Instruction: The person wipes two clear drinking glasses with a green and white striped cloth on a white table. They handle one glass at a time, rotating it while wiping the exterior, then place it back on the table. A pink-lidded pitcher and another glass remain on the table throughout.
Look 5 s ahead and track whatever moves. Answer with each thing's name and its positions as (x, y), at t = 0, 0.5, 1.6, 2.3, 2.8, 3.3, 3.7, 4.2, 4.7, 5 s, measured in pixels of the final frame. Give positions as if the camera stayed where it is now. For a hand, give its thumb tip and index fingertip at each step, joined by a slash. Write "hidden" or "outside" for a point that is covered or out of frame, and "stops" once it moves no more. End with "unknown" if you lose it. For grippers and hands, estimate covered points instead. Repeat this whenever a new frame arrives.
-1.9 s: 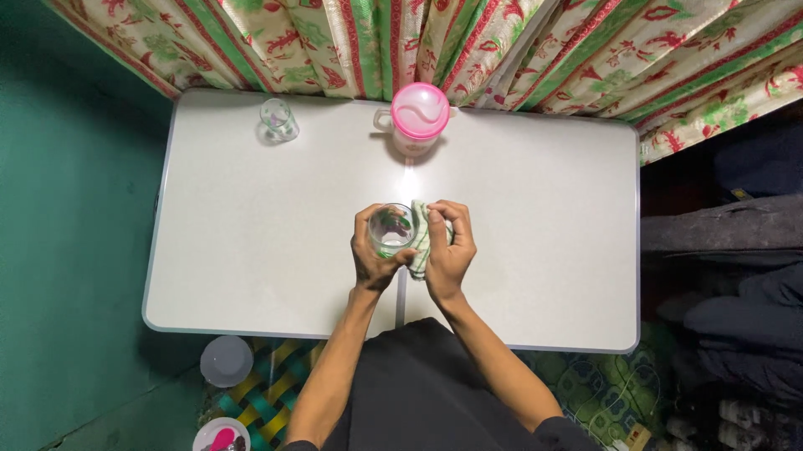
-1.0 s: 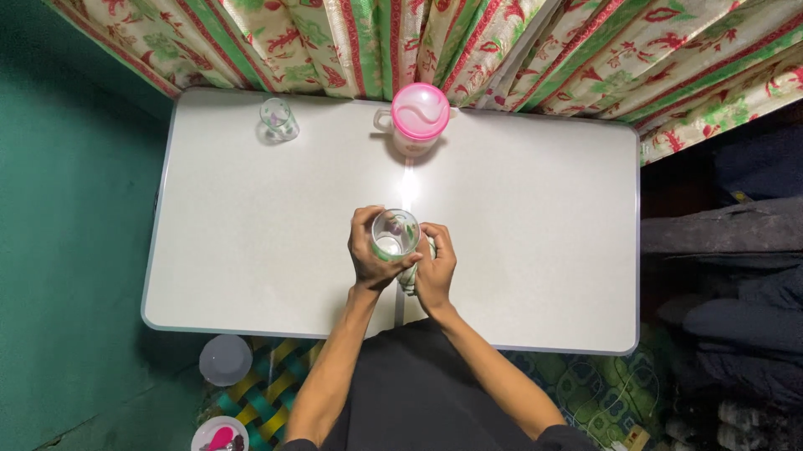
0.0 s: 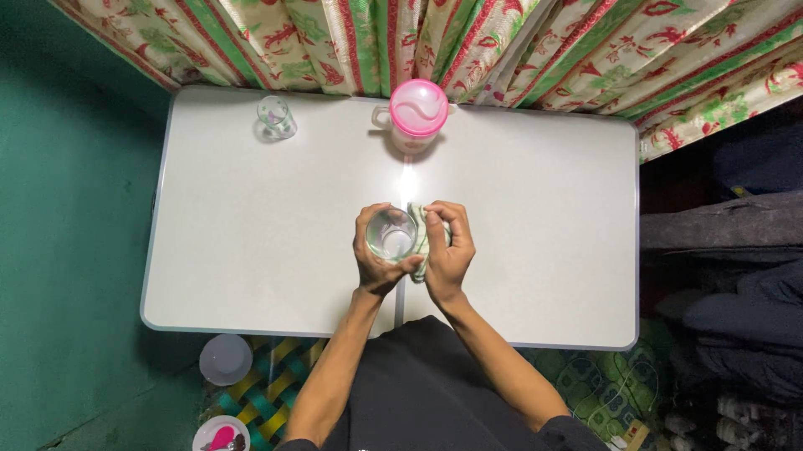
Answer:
green and white striped cloth: (420, 241) (419, 242) (423, 252) (432, 245) (427, 243) (427, 263) (431, 261) (422, 275) (416, 273) (419, 283)
left hand: (425, 257)/(383, 204) (415, 251)/(370, 195) (417, 262)/(399, 215) (422, 270)/(403, 202) (423, 259)/(401, 210) (421, 260)/(396, 210) (427, 260)/(400, 216) (426, 257)/(394, 206) (437, 248)/(386, 199) (429, 247)/(387, 202)
right hand: (431, 212)/(425, 210) (429, 211)/(424, 209) (428, 217)/(422, 215) (425, 210)/(419, 207) (430, 209)/(424, 206) (429, 228)/(425, 224) (436, 224)/(432, 219) (427, 240)/(422, 234) (427, 232)/(420, 225) (420, 242)/(414, 239)

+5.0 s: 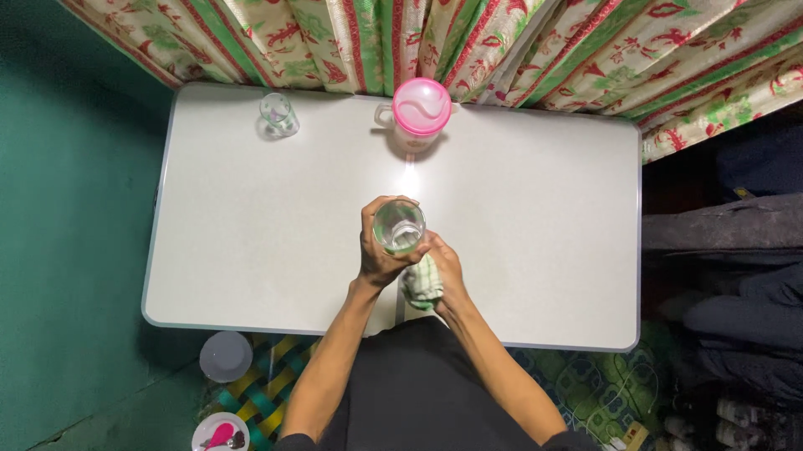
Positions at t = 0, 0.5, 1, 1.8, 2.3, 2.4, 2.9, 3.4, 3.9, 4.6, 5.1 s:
clear drinking glass with floral print: (399, 227) (405, 226) (397, 227) (398, 229) (383, 232) (387, 232) (385, 226) (388, 228) (385, 228) (368, 224) (327, 207)
green and white striped cloth: (422, 279) (425, 264) (421, 263) (424, 257) (416, 261) (424, 244) (423, 243) (422, 254) (410, 266) (412, 254) (387, 251)
left hand: (433, 244)/(392, 198) (435, 249)/(398, 198) (429, 245)/(390, 204) (425, 250)/(395, 203) (416, 246)/(377, 206) (419, 249)/(386, 208) (402, 242)/(377, 200) (419, 240)/(382, 202) (421, 239)/(376, 198) (389, 241)/(374, 200) (351, 220)/(329, 179)
right hand: (423, 239)/(417, 235) (435, 219)/(432, 215) (433, 226)/(431, 222) (436, 225)/(435, 222) (423, 230)/(420, 228) (436, 215)/(434, 212) (437, 212)/(432, 210) (428, 221)/(423, 219) (421, 228)/(414, 226) (408, 219)/(403, 217) (376, 222)/(375, 221)

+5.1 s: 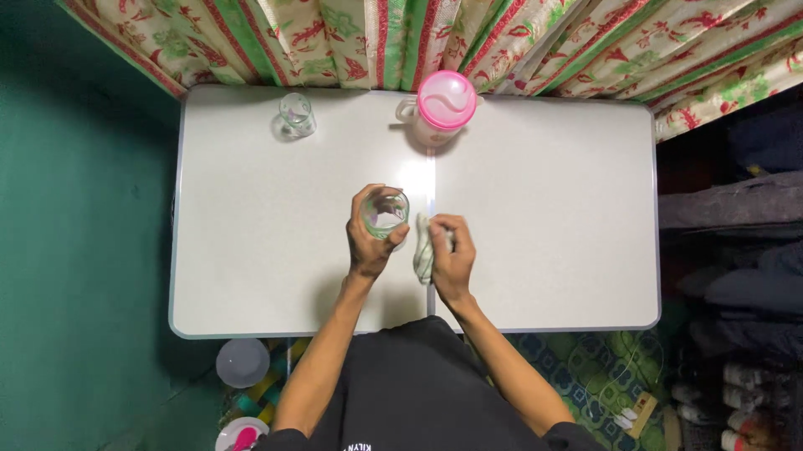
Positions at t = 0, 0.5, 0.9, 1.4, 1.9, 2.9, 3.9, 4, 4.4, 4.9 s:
clear drinking glass with floral print: (385, 213) (387, 224) (397, 224) (419, 225) (411, 226) (381, 229) (259, 256) (257, 255) (264, 256) (264, 265)
green and white striped cloth: (424, 251) (422, 241) (437, 259) (437, 263) (456, 238) (466, 218) stops
left hand: (413, 225)/(383, 184) (416, 243)/(382, 194) (424, 242)/(392, 199) (445, 241)/(419, 201) (431, 244)/(406, 206) (405, 248)/(375, 211) (254, 271)/(244, 247) (252, 269)/(240, 249) (260, 270)/(254, 254) (256, 276)/(253, 260)
right hand: (435, 225)/(432, 224) (437, 214)/(432, 209) (442, 228)/(437, 223) (434, 225)/(430, 221) (457, 223)/(464, 209) (423, 228)/(423, 211) (254, 272)/(258, 239) (251, 272)/(258, 239) (259, 274)/(268, 243) (264, 279)/(268, 250)

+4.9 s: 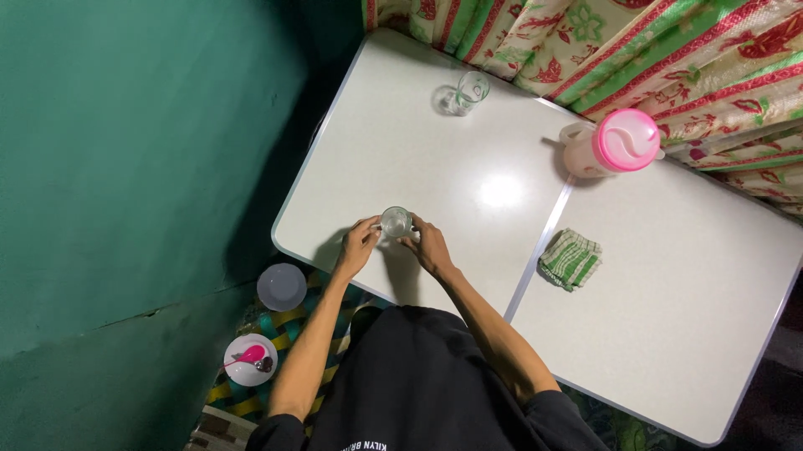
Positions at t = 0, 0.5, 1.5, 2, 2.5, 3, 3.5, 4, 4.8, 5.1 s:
clear drinking glass with floral print: (394, 224) (392, 231) (398, 234) (398, 234) (397, 233) (405, 222) (408, 209) (408, 211) (413, 219) (414, 215)
left hand: (378, 231)/(381, 215) (381, 241)/(379, 220) (390, 247)/(386, 223) (388, 248)/(387, 224) (386, 246)/(385, 223) (403, 238)/(396, 212) (409, 225)/(398, 199) (413, 229)/(398, 202) (413, 233)/(412, 204) (403, 227)/(406, 188)
right hand: (395, 239)/(406, 212) (399, 246)/(404, 218) (402, 249)/(407, 220) (404, 250)/(407, 221) (403, 250)/(410, 220) (415, 237)/(419, 209) (425, 233)/(426, 201) (429, 231)/(426, 205) (469, 113)/(499, 78) (467, 115)/(493, 78)

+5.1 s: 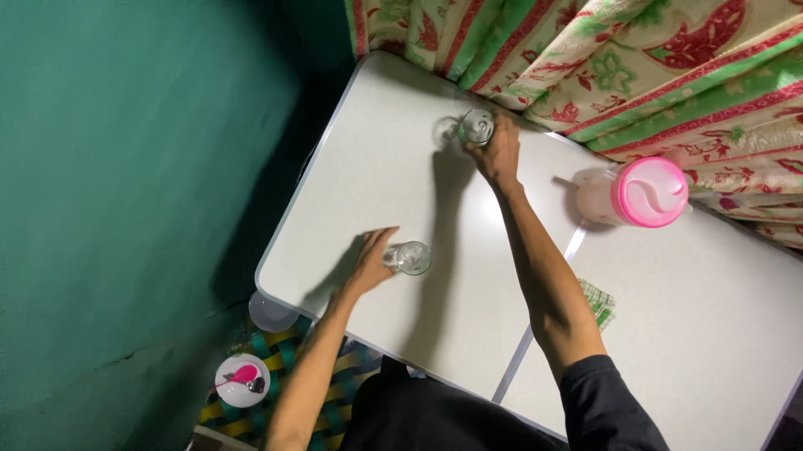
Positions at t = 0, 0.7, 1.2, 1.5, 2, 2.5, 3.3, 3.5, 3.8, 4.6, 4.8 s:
clear drinking glass with floral print: (408, 258) (408, 258) (408, 258) (408, 258) (407, 260) (405, 256) (450, 267) stops
clear drinking glass with floral print: (474, 128) (455, 161) (456, 166) (455, 178) stops
left hand: (396, 269)/(398, 228) (431, 182)/(439, 152) (430, 187)/(437, 155) (386, 236)/(404, 216) (396, 272)/(402, 243) (394, 270)/(398, 242) (357, 300)/(355, 282) (340, 315)/(340, 304) (298, 348)/(294, 333) (234, 401)/(220, 390) (227, 392)/(214, 382)
right hand: (464, 148)/(492, 109) (451, 180)/(471, 142) (449, 184)/(472, 145) (453, 240)/(455, 216) (420, 279)/(423, 249) (422, 292)/(426, 250) (431, 307)/(427, 283) (408, 312)/(405, 292) (354, 329)/(355, 309) (261, 367)/(258, 350) (251, 366)/(242, 345)

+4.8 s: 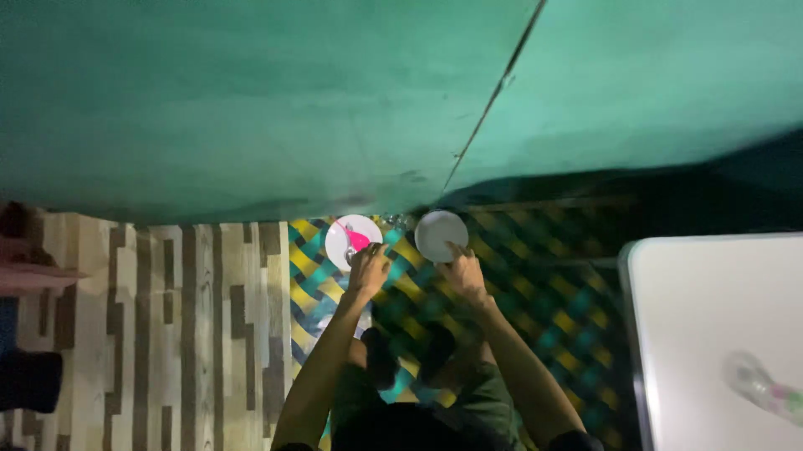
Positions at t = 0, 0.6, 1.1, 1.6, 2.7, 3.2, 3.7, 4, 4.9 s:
clear drinking glass with floral print: (406, 222) (406, 222) (414, 223) (473, 260) outside outside outside outside outside
left hand: (388, 262)/(388, 243) (394, 242)/(394, 218) (403, 234)/(399, 213) (459, 281)/(458, 243) outside outside outside outside outside
right hand: (436, 266)/(445, 242) (407, 234)/(425, 215) (415, 225)/(427, 233) (465, 278)/(482, 244) outside outside outside outside outside

